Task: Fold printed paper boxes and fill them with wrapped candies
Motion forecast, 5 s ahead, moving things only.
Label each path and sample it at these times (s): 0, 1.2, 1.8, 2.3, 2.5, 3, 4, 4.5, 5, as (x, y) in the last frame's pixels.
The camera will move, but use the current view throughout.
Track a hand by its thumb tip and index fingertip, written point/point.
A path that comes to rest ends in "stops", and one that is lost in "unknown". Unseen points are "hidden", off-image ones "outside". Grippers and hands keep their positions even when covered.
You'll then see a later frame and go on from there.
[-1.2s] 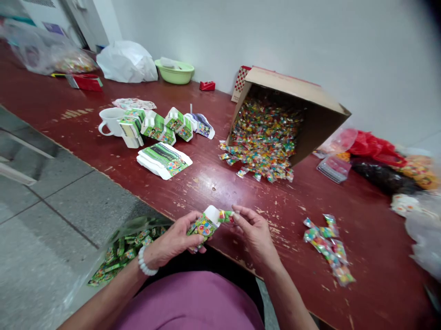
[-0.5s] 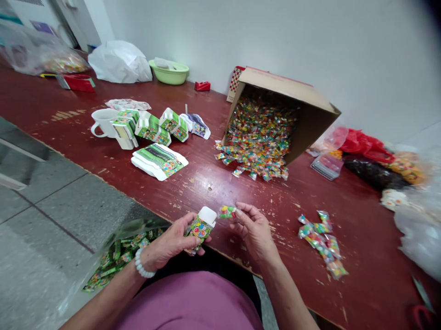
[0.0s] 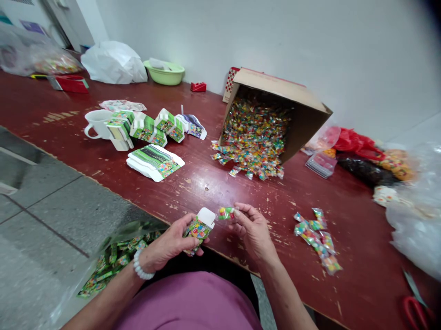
green printed paper box: (198, 230) (184, 221) (186, 222) (197, 209) (198, 210) (199, 210) (200, 212) (195, 212) (193, 213)
greenish candy packet: (226, 214) (289, 233) stops
clear packet of colorful candy: (234, 171) (235, 175) (226, 196) (219, 211) (219, 211) (220, 214) (220, 217) (221, 215) (223, 214)
left hand: (205, 241)/(206, 228) (189, 226)/(190, 213) (193, 228)/(193, 216) (212, 213)/(206, 207) (214, 213)/(208, 207) (217, 216)/(210, 209) (217, 219)/(210, 211) (210, 216)/(205, 209) (207, 217)/(201, 210)
right hand: (236, 211)/(237, 207) (234, 169)/(234, 172) (233, 192)/(233, 194) (227, 205)/(227, 203) (225, 208)/(225, 206) (224, 213)/(225, 208) (224, 214)/(224, 213) (227, 213)/(228, 212) (230, 212)/(229, 209)

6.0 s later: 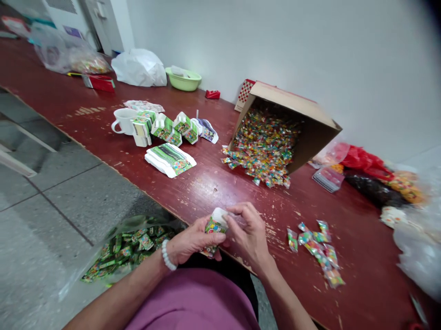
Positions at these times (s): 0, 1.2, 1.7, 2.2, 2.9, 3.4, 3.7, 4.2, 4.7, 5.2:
green printed paper box: (214, 229) (199, 236) (192, 237) (190, 239) hidden hidden hidden hidden hidden hidden
green printed paper box: hidden hidden hidden hidden hidden hidden (184, 165) (204, 192) (228, 194) (208, 222)
left hand: (229, 237)/(227, 231) (201, 208)/(217, 218) (200, 211)/(213, 226) (192, 213)/(202, 220) (174, 177)/(169, 165) (183, 173)/(178, 164) (180, 171)/(181, 167) (198, 191)/(192, 191) (191, 183)/(189, 179) (207, 224)/(225, 228)
right hand: (228, 216)/(226, 213) (206, 220)/(205, 223) (204, 221)/(201, 225) (182, 249)/(186, 218) (204, 221)/(203, 215) (207, 218)/(203, 215) (208, 216)/(204, 214) (219, 190)/(220, 187) (244, 191)/(245, 193) (225, 200)/(226, 200)

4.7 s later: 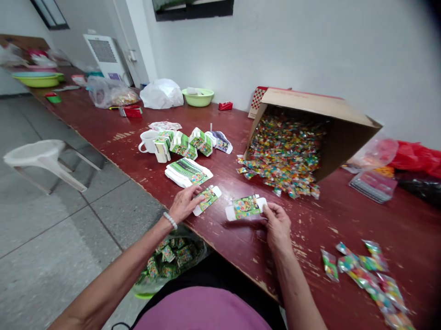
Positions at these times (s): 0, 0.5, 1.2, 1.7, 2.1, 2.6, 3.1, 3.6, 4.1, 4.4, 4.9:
green printed paper box: (245, 207) (223, 241) (224, 242) (229, 235) (222, 240) (223, 244) (220, 252) (220, 248) (219, 248) (219, 244) (195, 249)
left hand: (206, 197)/(204, 192) (221, 245)/(242, 248) (234, 256)/(240, 252) (233, 239)/(226, 217) (226, 235)/(223, 217) (228, 240)/(226, 221) (227, 234)/(221, 225) (223, 222)/(237, 227) (222, 225)/(232, 222) (220, 222)/(227, 218) (203, 243)/(202, 235)
right hand: (262, 204)/(263, 206) (240, 217)/(242, 217) (241, 222)/(238, 211) (235, 221)/(231, 215) (236, 225)/(232, 223) (237, 228)/(237, 227) (230, 233)/(231, 234) (229, 230)/(228, 232) (229, 230)/(229, 235) (230, 220)/(226, 222) (246, 173)/(248, 171)

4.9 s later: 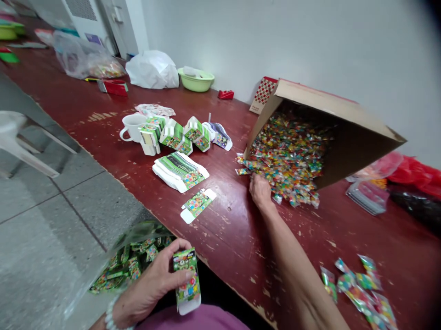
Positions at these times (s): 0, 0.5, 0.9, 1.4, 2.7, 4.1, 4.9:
green printed paper box: (187, 278) (197, 243) (215, 297) (216, 287) (204, 289) (162, 279) hidden
clear packet of colorful candy: hidden (247, 228) (229, 267) hidden hidden hidden hidden
left hand: (198, 272)/(196, 256) (195, 247)/(188, 232) (216, 318)/(224, 280) (225, 299)/(230, 272) (211, 250)/(226, 253) (160, 252)/(172, 248) (201, 211)/(194, 205)
right hand: (247, 177)/(250, 175) (255, 227)/(252, 219) (238, 259)/(233, 248) (239, 267)/(231, 265) (223, 276)/(219, 278) (167, 303)/(175, 249) (216, 221)/(222, 208)

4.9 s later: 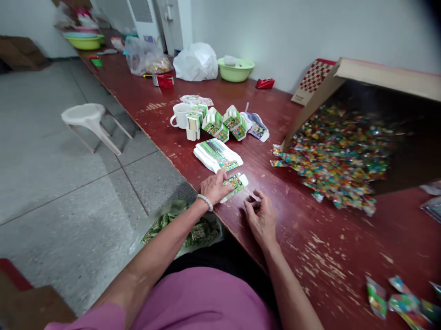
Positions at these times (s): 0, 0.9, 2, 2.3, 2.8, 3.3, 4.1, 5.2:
green printed paper box: (234, 185) (244, 246) (258, 231) (254, 232) (245, 249) (242, 246) (241, 245) (237, 219)
left hand: (234, 190)/(228, 184) (246, 272)/(262, 264) unknown
right hand: (248, 201)/(254, 191) (254, 232)/(255, 201) (267, 228)/(264, 218) (268, 227)/(269, 216) (261, 232)/(258, 230) (256, 230)/(252, 229) (258, 237)/(248, 234) (280, 171)/(277, 167)

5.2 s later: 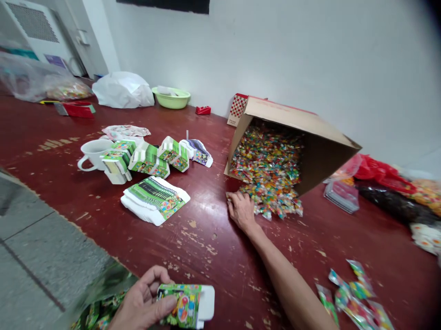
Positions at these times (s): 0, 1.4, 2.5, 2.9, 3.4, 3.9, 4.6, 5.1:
green printed paper box: (183, 305) outside outside outside outside outside hidden hidden
small bunch of wrapped candies: (245, 195) (248, 231) stops
left hand: (179, 295)/(166, 290) (193, 322)/(211, 322) outside/(216, 310) (195, 323)/(212, 305) outside/(201, 312) (182, 326)/(200, 306) outside/(136, 325) (162, 228)/(155, 212)
right hand: (229, 201)/(227, 196) outside outside outside outside outside outside/(172, 304) (194, 315)/(193, 298)

